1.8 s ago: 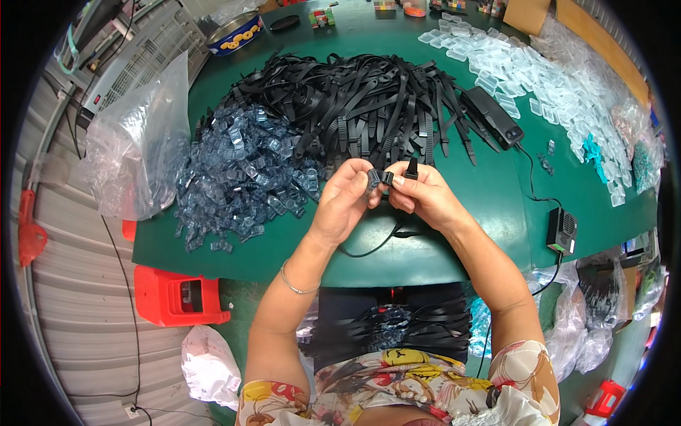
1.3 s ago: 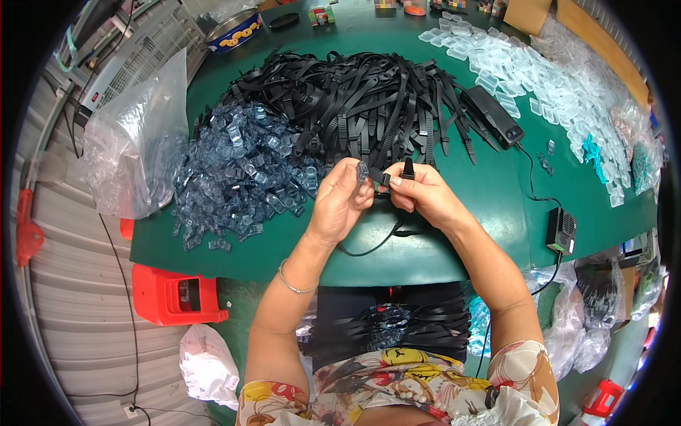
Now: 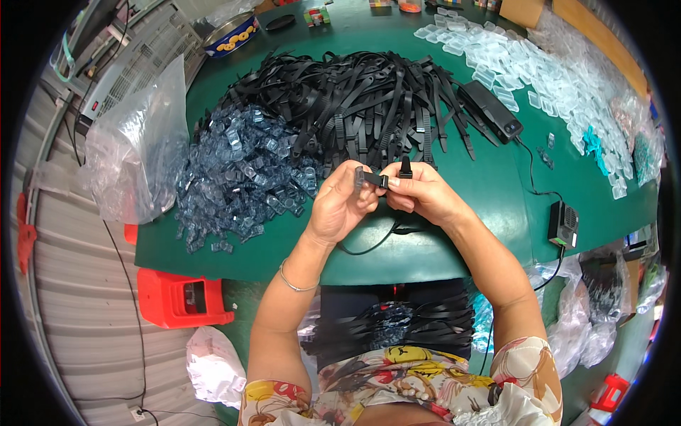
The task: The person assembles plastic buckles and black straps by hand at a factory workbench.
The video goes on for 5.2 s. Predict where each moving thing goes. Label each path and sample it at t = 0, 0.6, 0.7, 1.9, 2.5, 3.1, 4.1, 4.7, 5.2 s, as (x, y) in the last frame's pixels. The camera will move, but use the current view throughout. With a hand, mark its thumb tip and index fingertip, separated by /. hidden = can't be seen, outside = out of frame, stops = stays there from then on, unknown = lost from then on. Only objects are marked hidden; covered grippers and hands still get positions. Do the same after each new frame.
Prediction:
translucent blue buckle: (359, 178) (377, 176) (377, 176) (370, 191) (372, 191) hidden hidden (379, 188) (349, 166)
black strap: (377, 180) (389, 179) (390, 179) (383, 188) (383, 188) (374, 175) (394, 213) (394, 180) (378, 181)
black strap: (405, 169) hidden hidden (408, 184) (406, 184) (401, 177) hidden (420, 173) (407, 192)
left hand: (346, 166)/(362, 182) (373, 178)/(373, 175) (371, 178)/(372, 175) (362, 180)/(364, 184) (365, 184)/(364, 190) (385, 192)/(378, 195) (376, 185)/(387, 197) (368, 185)/(378, 192) (345, 163)/(356, 157)
right hand: (391, 178)/(382, 190) (386, 180)/(388, 171) (386, 178)/(388, 169) (383, 193)/(375, 179) (382, 193)/(375, 181) (385, 185)/(389, 195) (380, 207)/(378, 187) (387, 195)/(383, 175) (380, 190)/(381, 172)

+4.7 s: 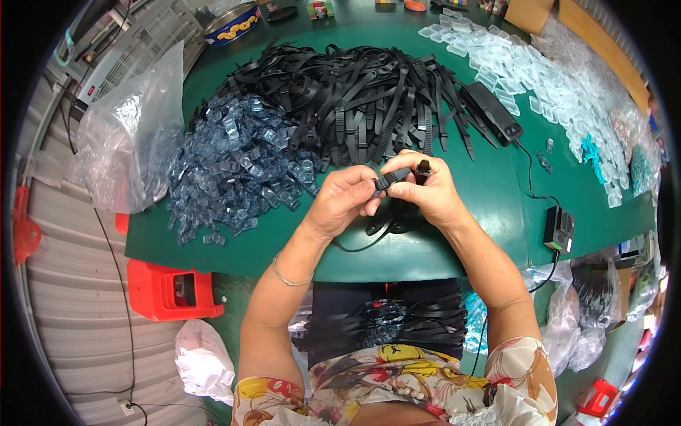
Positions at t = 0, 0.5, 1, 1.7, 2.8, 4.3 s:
translucent blue buckle: (380, 184) (350, 160) (369, 172) (378, 167) (380, 184) (373, 177)
black strap: (396, 177) (378, 177) hidden hidden hidden hidden
black strap: (422, 170) (408, 189) (392, 181) (392, 176) (392, 180) (394, 187)
left hand: (369, 181)/(379, 188) (346, 157)/(357, 151) (383, 185)/(381, 179) (369, 166)/(379, 170) (367, 170)/(375, 181) (361, 164)/(368, 176)
right hand: (388, 191)/(384, 171) (380, 186)/(382, 168) (388, 182)/(382, 167) (400, 160)/(394, 164) (386, 181)/(388, 174) (382, 188)/(385, 178)

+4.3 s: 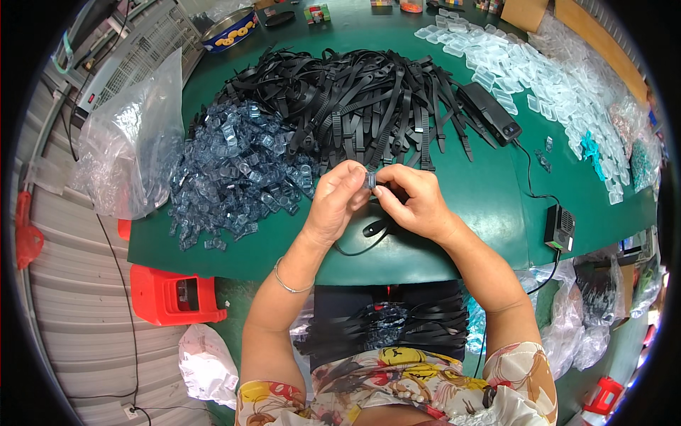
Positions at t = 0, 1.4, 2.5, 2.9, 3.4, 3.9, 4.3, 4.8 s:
black strap: (392, 190) (392, 190) (392, 193) (391, 192) (391, 192) (394, 189) (382, 175) (379, 183)
right hand: (379, 191)/(382, 182) (380, 189)/(381, 181) (380, 193)/(381, 185) (379, 192)/(383, 186) (380, 192)/(383, 186) (382, 188)/(383, 178) (383, 177)/(375, 178) (381, 169)/(363, 167)

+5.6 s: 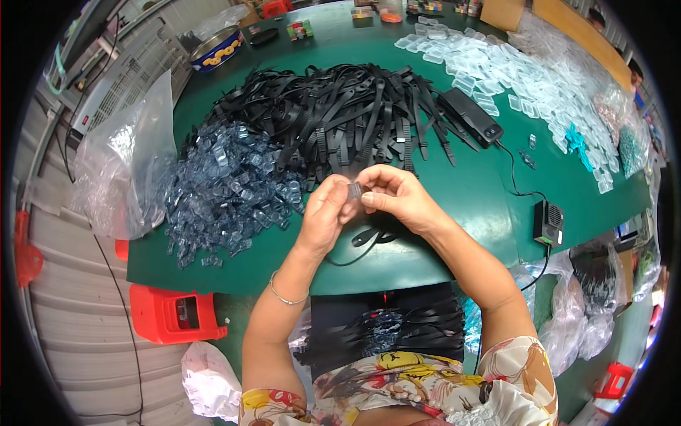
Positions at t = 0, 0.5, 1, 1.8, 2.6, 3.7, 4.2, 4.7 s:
translucent blue buckle: (354, 191) (351, 191) (350, 191) (349, 190) (359, 194) (342, 233) (335, 339) hidden
black strap: (366, 191) (365, 193) (365, 193) (372, 199) (374, 198) (347, 220) (342, 330) (351, 354)
left hand: (338, 180)/(350, 192) (335, 180)/(351, 191) (333, 179)/(352, 190) (333, 178)/(349, 191) (348, 185)/(356, 194) (332, 219)/(344, 214) (319, 334)/(327, 336) (334, 361)/(338, 364)
right hand: (366, 198)/(359, 186) (362, 200)/(361, 188) (362, 199)/(360, 189) (359, 204)/(363, 189) (362, 200)/(368, 185) (355, 239)/(350, 219) (349, 338)/(340, 320) (359, 359)/(348, 345)

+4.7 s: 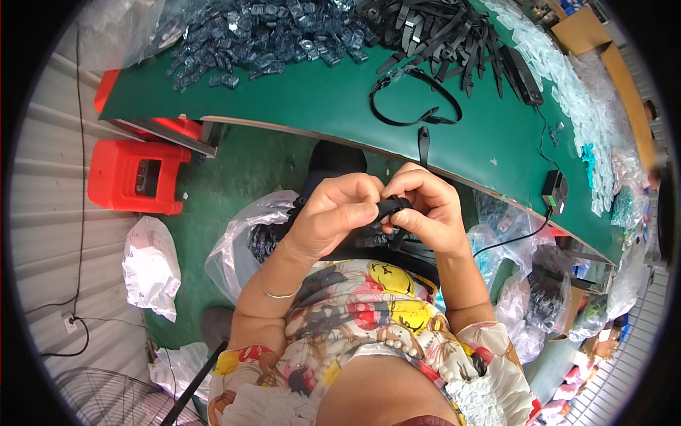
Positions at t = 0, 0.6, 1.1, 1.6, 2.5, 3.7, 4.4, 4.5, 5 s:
black strap: (392, 207) (376, 217) (375, 218) (377, 219) (385, 211) (384, 218) (394, 221) stops
left hand: (371, 208)/(369, 218) (362, 216)/(356, 220) (359, 223)/(368, 226) (358, 226)/(369, 226) (361, 222)/(368, 220) (365, 217)/(369, 228) (356, 225)/(361, 232) (357, 225)/(362, 232) (361, 223)/(366, 231)
right hand: (394, 220)/(389, 195) (372, 232)/(369, 208) (374, 230)/(369, 207) (374, 231)/(370, 210) (381, 217)/(386, 202) (374, 229)/(375, 207) (385, 233)/(386, 211) stops

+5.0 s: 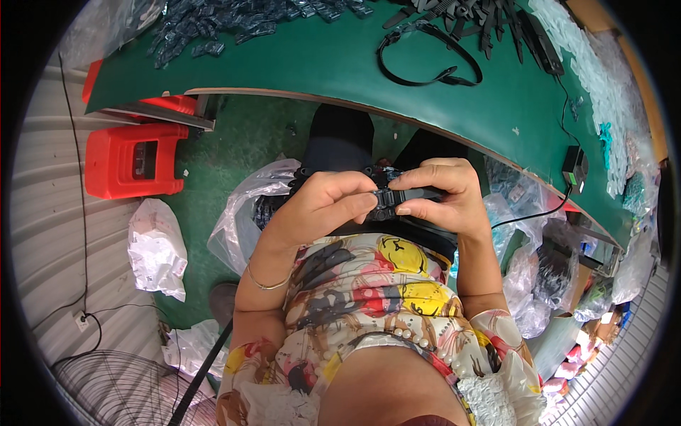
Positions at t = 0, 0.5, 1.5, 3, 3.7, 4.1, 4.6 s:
translucent blue buckle: (381, 199) (378, 199) (396, 208) hidden hidden hidden hidden
black strap: (411, 195) (407, 196) (448, 208) hidden hidden hidden hidden
long black strap with blue buckle: (429, 55) (429, 55) (429, 55) (387, 191) hidden hidden hidden
pair of black straps: hidden hidden hidden hidden (485, 27) (481, 41) (449, 75)
left hand: (371, 198)/(377, 206) (370, 199)/(376, 207) (318, 215)/(322, 198) (295, 200)/(305, 199) (306, 197)/(308, 190) (324, 150)/(325, 145) (351, 14)/(357, 7)
right hand: (400, 213)/(400, 185) (396, 215)/(396, 187) (445, 219)/(447, 200) (469, 232)/(462, 222) (496, 46)/(486, 30) (488, 54)/(484, 40) (455, 86)/(452, 66)

